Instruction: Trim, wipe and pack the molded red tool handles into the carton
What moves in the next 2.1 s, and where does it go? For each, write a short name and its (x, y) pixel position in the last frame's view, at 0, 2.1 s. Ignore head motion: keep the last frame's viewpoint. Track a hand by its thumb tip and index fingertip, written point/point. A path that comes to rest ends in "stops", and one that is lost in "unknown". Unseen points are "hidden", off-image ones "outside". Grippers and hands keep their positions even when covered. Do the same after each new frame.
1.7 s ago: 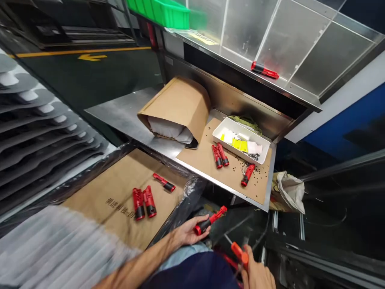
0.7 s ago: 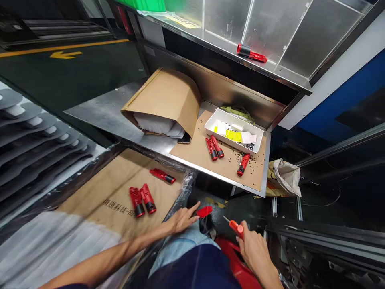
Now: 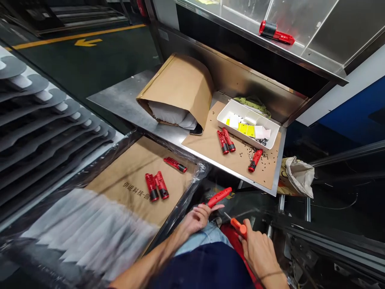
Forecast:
red and black tool handle: (218, 198) (168, 179)
red and black tool handle: (223, 142) (216, 199)
left hand: (206, 209)/(208, 196) (215, 192)/(218, 200)

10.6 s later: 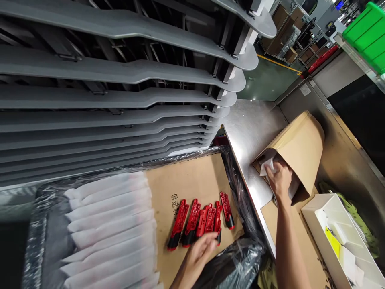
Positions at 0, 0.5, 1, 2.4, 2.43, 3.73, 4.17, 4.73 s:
red and black tool handle: (227, 210) (227, 210) (228, 209) (233, 224) (233, 224) hidden hidden hidden
white protective sleeve: (268, 167) (232, 206) (209, 185) (223, 191) (223, 192) (189, 186) (168, 171) (168, 169)
left hand: (215, 238)/(219, 234) (229, 208)/(229, 213) (213, 200)/(214, 195) (228, 202)/(227, 204) (229, 204)/(227, 206) (197, 187)/(198, 187) (170, 168)/(174, 169) (176, 178)/(179, 177)
right hand: (265, 166)/(267, 171) (225, 227)/(224, 219) (234, 221)/(236, 218) (234, 233)/(242, 226) (233, 231)/(243, 225) (239, 228)/(238, 225) unknown

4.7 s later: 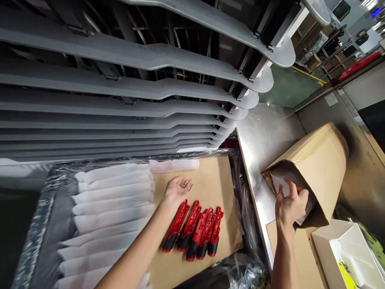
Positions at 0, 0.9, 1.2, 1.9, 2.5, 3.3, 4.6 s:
red and black tool handle: (215, 231) (215, 231) (215, 231) (216, 233) (242, 236) (241, 241) hidden
white protective sleeve: (281, 185) (276, 184) (255, 196) (220, 180) (236, 188) (240, 224) (176, 173)
left hand: (181, 175)/(185, 175) (246, 209)/(242, 179) (235, 203)/(244, 220) (224, 194)/(225, 195) (240, 202)/(237, 204) (240, 231)/(238, 237) (179, 173)/(183, 174)
right hand: (283, 185)/(285, 181) (279, 199)/(275, 196) (254, 221)/(248, 218) (215, 249)/(217, 249) (240, 259)/(246, 256) (254, 247)/(250, 244) unknown

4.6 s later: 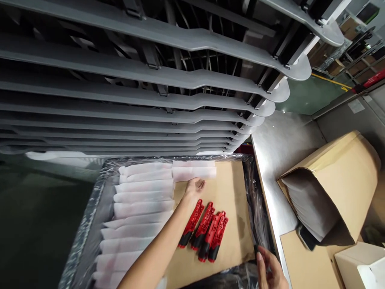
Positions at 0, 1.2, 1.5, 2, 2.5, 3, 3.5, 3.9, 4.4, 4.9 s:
red and black tool handle: (218, 238) (218, 238) (218, 238) (218, 238) (231, 240) (256, 244) (268, 245) (266, 254) hidden hidden
white protective sleeve: hidden (307, 182) (282, 185) (239, 180) (239, 181) (250, 190) (259, 220) (256, 235) (223, 208) (194, 181)
left hand: (197, 173)/(200, 174) (234, 194)/(241, 198) (251, 192)/(262, 214) (239, 196)/(243, 193) (243, 197)/(241, 196) (253, 209)/(250, 208) (257, 237)/(256, 238) (251, 231)/(258, 252) (230, 213)/(226, 212) (198, 180)/(200, 181)

